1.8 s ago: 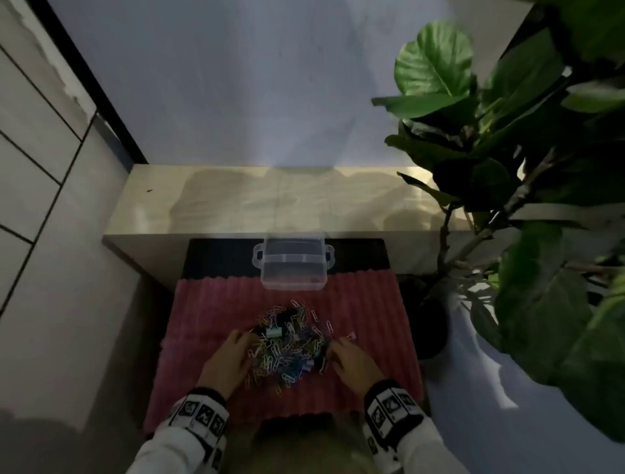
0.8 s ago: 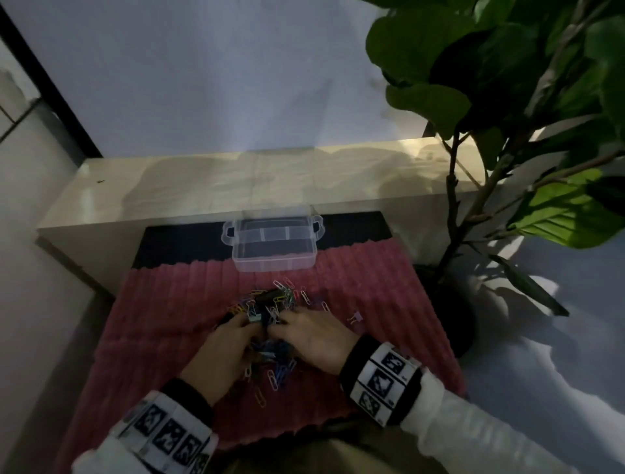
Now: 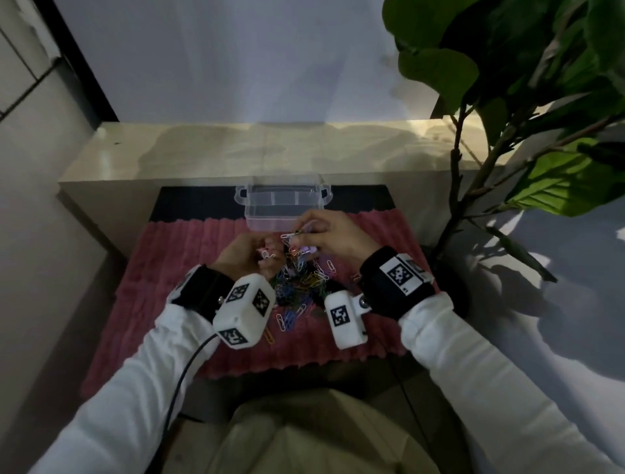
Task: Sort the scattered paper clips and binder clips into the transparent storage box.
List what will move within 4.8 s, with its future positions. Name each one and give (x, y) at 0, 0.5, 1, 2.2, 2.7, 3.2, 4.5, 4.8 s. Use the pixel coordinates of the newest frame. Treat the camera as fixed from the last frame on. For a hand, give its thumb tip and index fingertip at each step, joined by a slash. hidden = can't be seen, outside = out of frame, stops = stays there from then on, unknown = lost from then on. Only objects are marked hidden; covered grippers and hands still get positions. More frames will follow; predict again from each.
handful of white and purple clips: (268, 254) (289, 249) (273, 246) (282, 244) (282, 249) (272, 237) (278, 226) (279, 228)
white paper clips: hidden hidden hidden (284, 236) (307, 208) (301, 186) hidden (265, 206)
left hand: (287, 237)/(271, 239) (293, 232)/(311, 227) (269, 216)/(299, 229) (270, 198)/(308, 220) (275, 209)/(307, 234) (263, 200)/(293, 223) (257, 182)/(297, 201) (261, 180)/(301, 202)
right hand: (292, 242)/(293, 230) (285, 232)/(278, 226) (296, 218)/(294, 215) (281, 243)/(283, 235) (305, 208)/(309, 203) (301, 186)/(297, 183) (264, 205)/(269, 203) (274, 221)/(275, 211)

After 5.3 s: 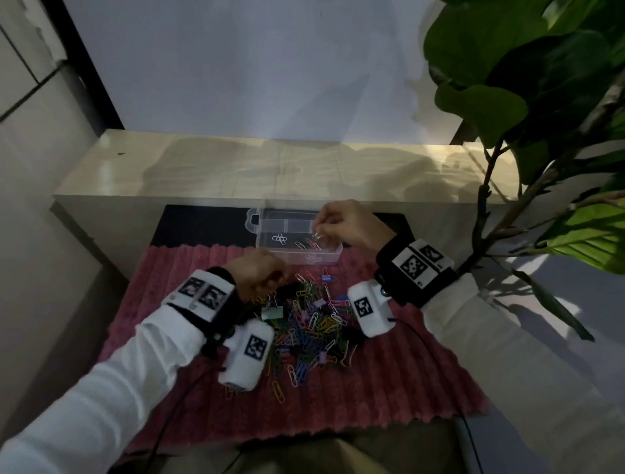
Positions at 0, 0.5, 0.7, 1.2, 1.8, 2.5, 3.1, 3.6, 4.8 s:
pile of colorful paper clips and binder clips: (308, 330) (308, 330) (308, 330) (297, 318) (293, 321) stops
green paper clips: hidden hidden hidden hidden hidden (315, 284) (318, 210) hidden hidden
left hand: (285, 267)/(285, 277) (280, 226)/(277, 227) (277, 234)/(286, 233) (271, 366)/(284, 337) (288, 337)/(290, 327) (278, 307)/(283, 298) (277, 306)/(276, 306) (275, 306)/(284, 297) (255, 319)/(262, 309)
right hand: (319, 228)/(317, 232) (337, 285)/(336, 281) (343, 282)/(341, 279) (328, 299)/(319, 302) (307, 325)/(290, 318) (319, 289)/(315, 283) (319, 217)/(318, 210) (315, 225)/(306, 228) (316, 288)/(314, 285)

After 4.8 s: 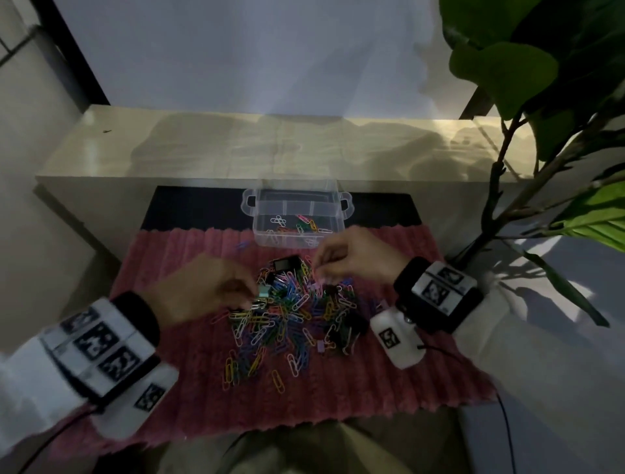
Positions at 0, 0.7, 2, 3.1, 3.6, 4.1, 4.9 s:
pile of colorful paper clips and binder clips: (293, 313) (299, 309) (284, 309) (301, 309) (301, 308) (286, 310) (284, 293)
bunch of pink and purple paper clips: hidden hidden hidden hidden hidden (264, 307) (288, 219)
left hand: (253, 308)/(260, 296) (268, 349)/(285, 301) (274, 215)/(280, 209) (266, 374)/(285, 317) (268, 349)/(275, 330) (261, 310)/(265, 301) (277, 212)/(285, 209)
right hand: (317, 274)/(315, 270) (320, 197)/(308, 196) (312, 315)/(292, 309) (318, 195)/(312, 190) (313, 205)/(302, 208) (307, 324)/(293, 306) (295, 322)/(289, 319)

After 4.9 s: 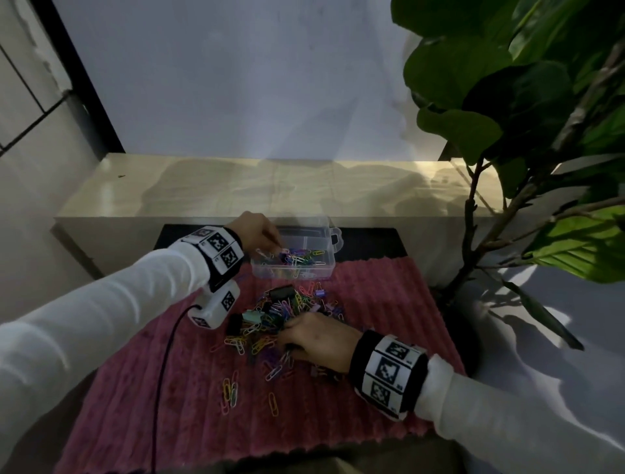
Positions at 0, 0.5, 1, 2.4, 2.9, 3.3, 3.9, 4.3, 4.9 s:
pile of colorful paper clips and binder clips: (278, 321) (286, 332) (286, 332) (286, 332) (281, 332) (286, 334) stops
bunch of orange and pink paper clips: hidden hidden hidden hidden hidden hidden (307, 305) (304, 296) (296, 287)
left hand: (273, 247)/(280, 244) (204, 252)/(214, 253) (228, 276)/(237, 275) (253, 231)/(255, 224) (238, 303)/(247, 294) (223, 379)/(249, 352) (252, 401)/(229, 366) (213, 383)/(221, 370) (227, 338)/(243, 333)
right hand: (289, 349)/(283, 346) (309, 303)/(306, 297) (309, 246)/(299, 250) (310, 297)/(303, 299) (308, 327)/(300, 328) (296, 319)/(294, 297) (309, 318)/(300, 306) (309, 299)/(308, 291) (301, 291)/(301, 285)

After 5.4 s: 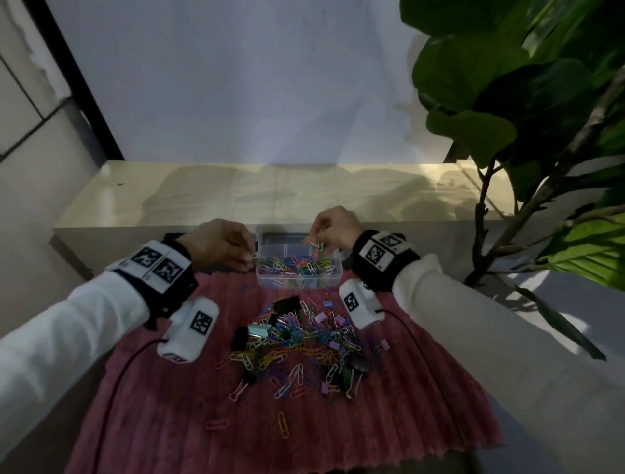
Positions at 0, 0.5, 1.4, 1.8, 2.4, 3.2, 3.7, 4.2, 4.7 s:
small blue binder clip with tangled paper clips: hidden hidden hidden hidden (257, 339) (265, 255) (286, 243) (297, 291) (299, 285)
left hand: (246, 260)/(251, 254) (281, 254)/(282, 249) (294, 393)/(289, 338) (282, 363)/(286, 345) (265, 333)/(278, 322) (265, 257)/(268, 255) (284, 242)/(291, 235) (294, 284)/(299, 283) (296, 281)/(304, 275)
right hand: (312, 242)/(313, 239) (325, 265)/(317, 268) (304, 364)/(292, 319) (304, 345)/(299, 339) (316, 325)/(311, 323) (307, 244)/(306, 252) (318, 327)/(310, 326) (307, 294)/(310, 290) (303, 276)/(310, 275)

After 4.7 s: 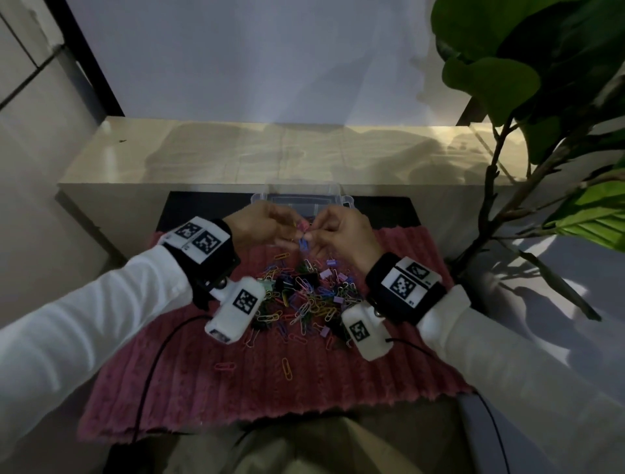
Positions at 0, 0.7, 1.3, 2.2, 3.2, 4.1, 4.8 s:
pile of colorful paper clips and binder clips: (303, 301) (287, 301) (299, 300) (291, 298) (297, 303) stops
yellow paper clips: hidden hidden (246, 308) hidden (253, 246) hidden hidden
left hand: (301, 237)/(309, 231) (273, 205)/(290, 202) (230, 376)/(260, 304) (278, 340)/(277, 294) (252, 257)/(250, 257) (291, 210)/(292, 206) (261, 247)/(271, 238)
right hand: (308, 233)/(315, 232) (315, 332)/(288, 301) (327, 299)/(323, 289) (297, 349)/(280, 300) (318, 199)/(319, 200) (289, 295)/(275, 266) (289, 290)/(286, 280)

